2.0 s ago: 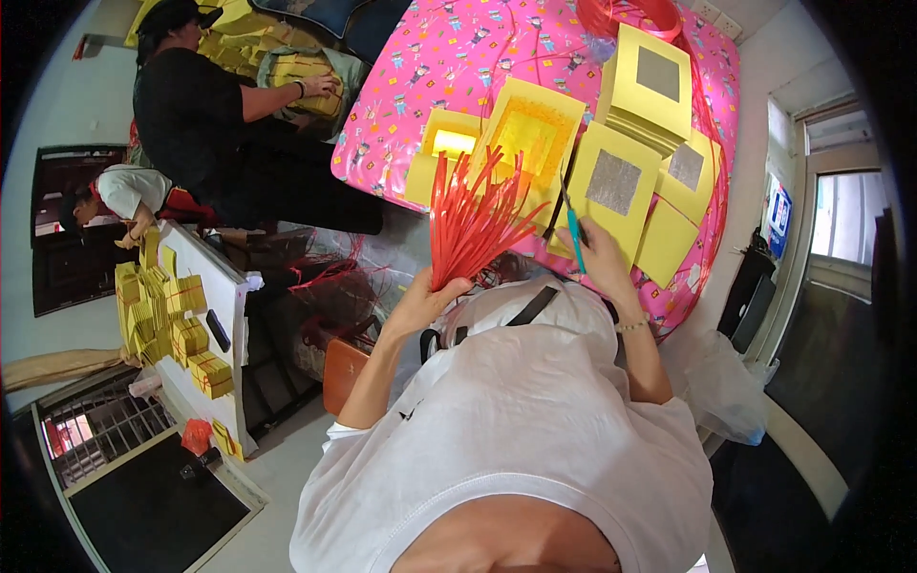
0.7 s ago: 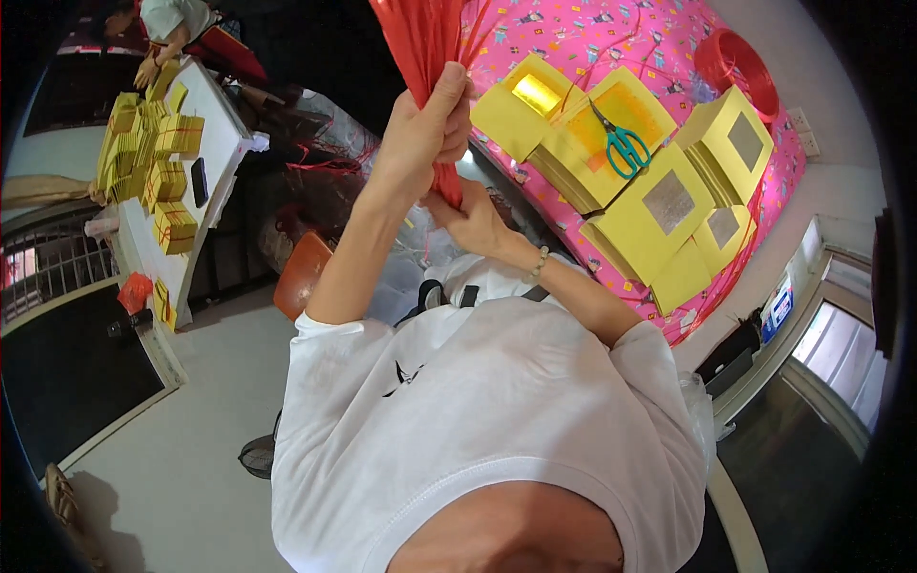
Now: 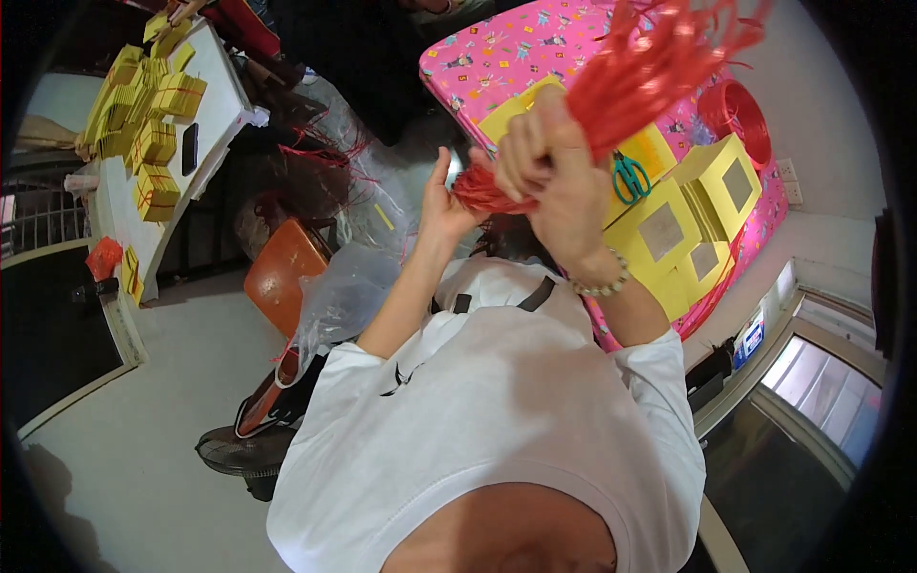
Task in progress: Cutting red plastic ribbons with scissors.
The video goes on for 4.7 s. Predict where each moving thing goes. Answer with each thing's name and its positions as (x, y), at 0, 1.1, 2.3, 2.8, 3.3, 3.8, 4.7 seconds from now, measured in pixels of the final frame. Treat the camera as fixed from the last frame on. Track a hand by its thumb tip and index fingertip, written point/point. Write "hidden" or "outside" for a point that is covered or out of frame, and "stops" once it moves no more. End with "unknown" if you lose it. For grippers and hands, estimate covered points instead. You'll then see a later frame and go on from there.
bundle of red plastic ribbons: (552, 143) (527, 228) (439, 135) (524, 177) (550, 195) (555, 229) (302, 181)
teal-handled scissors: (626, 170) (626, 170) (622, 160) (622, 166) (659, 207) (657, 227) (686, 249)
left hand: (433, 145)/(485, 151) (316, 196)/(313, 196) (459, 136)/(462, 145) (548, 183)/(542, 196) (559, 205)/(551, 230) (551, 243)/(541, 273) (167, 140)/(248, 113)
right hand: (554, 93)/(543, 151) (819, 270)/(815, 289) (608, 177)/(624, 166) (624, 186)/(637, 176) (664, 246)/(636, 211) (684, 246)/(618, 233) (699, 280)/(651, 255)

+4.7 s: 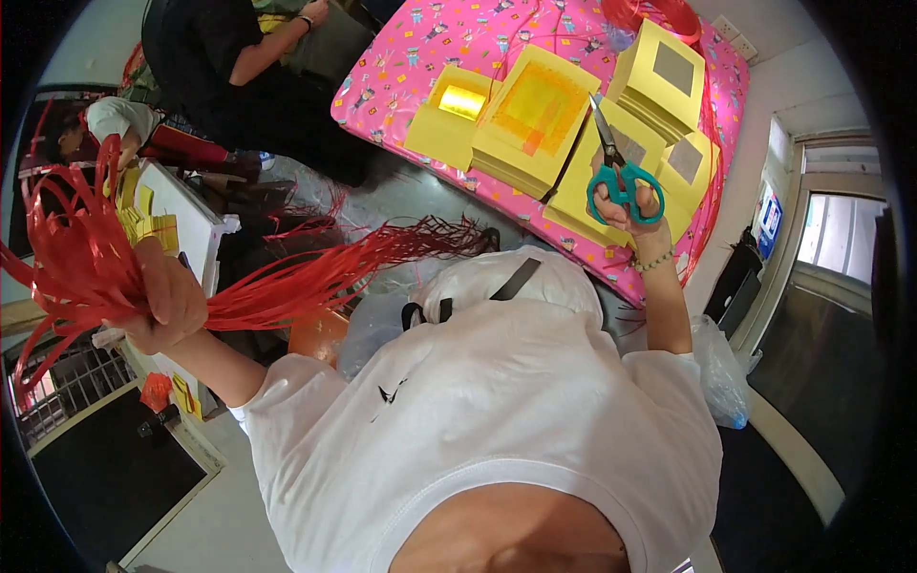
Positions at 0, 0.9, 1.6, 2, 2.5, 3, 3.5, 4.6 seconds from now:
bundle of red plastic ribbons: (215, 304) (383, 243) (436, 143) (466, 125) (424, 181) (405, 196) (427, 142) (465, 132)
teal-handled scissors: (618, 170) (519, 231) (530, 205) (529, 187) (507, 219) (530, 226) (519, 199) (541, 172)
left hand: (128, 322)/(163, 281) (376, 253)/(392, 284) (418, 124)/(428, 173) (446, 113)/(453, 162) (406, 167)/(405, 220) (393, 181)/(396, 237) (438, 138)/(457, 173) (481, 142)/(488, 171)
right hand: (653, 194)/(596, 192) (545, 241)/(470, 237) (597, 178)/(523, 190) (590, 152)/(520, 165) (549, 214)/(480, 217) (565, 233)/(493, 232) (559, 184)/(492, 191) (577, 143)/(534, 168)

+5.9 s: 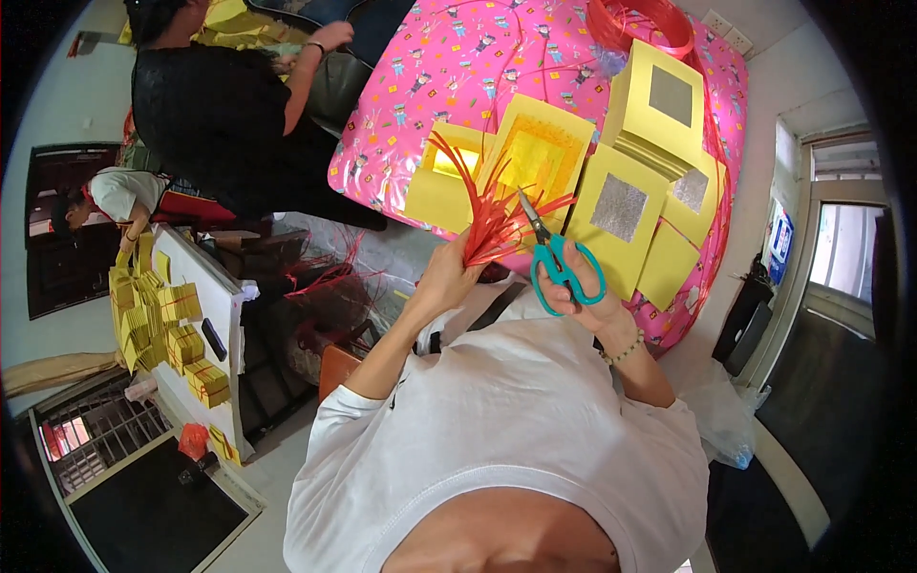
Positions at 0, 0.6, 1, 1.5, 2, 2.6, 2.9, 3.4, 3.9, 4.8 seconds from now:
teal-handled scissors: (550, 251) (556, 268) (566, 245) (548, 266) (570, 269) (546, 265) (546, 267) (539, 265) (550, 260) (534, 260)
left hand: (490, 256)/(482, 227) (489, 232)/(490, 250) (495, 240)/(493, 261) (500, 237)/(499, 256) (502, 234)/(497, 227) (507, 242)/(500, 220) (506, 241)/(501, 220) (516, 252)/(512, 238) (490, 218)/(488, 258) (490, 220)/(492, 249)
right hand: (574, 238)/(547, 278) (595, 280)/(541, 288) (596, 246)/(554, 269) (577, 266)/(541, 293) (614, 278)/(559, 298) (575, 264)/(544, 292) (571, 267)/(542, 296) (563, 271)/(527, 285) (579, 262)/(542, 286) (545, 264)/(528, 281)

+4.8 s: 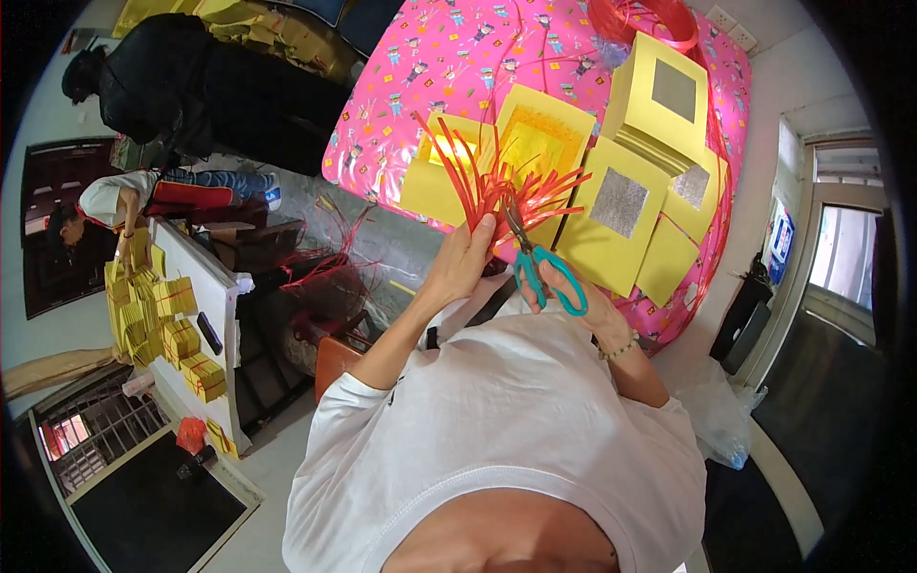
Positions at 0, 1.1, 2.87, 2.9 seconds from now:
right hand: (544, 261)/(525, 277) (563, 237)/(537, 275) (569, 250)/(533, 284) (564, 251)/(529, 285)

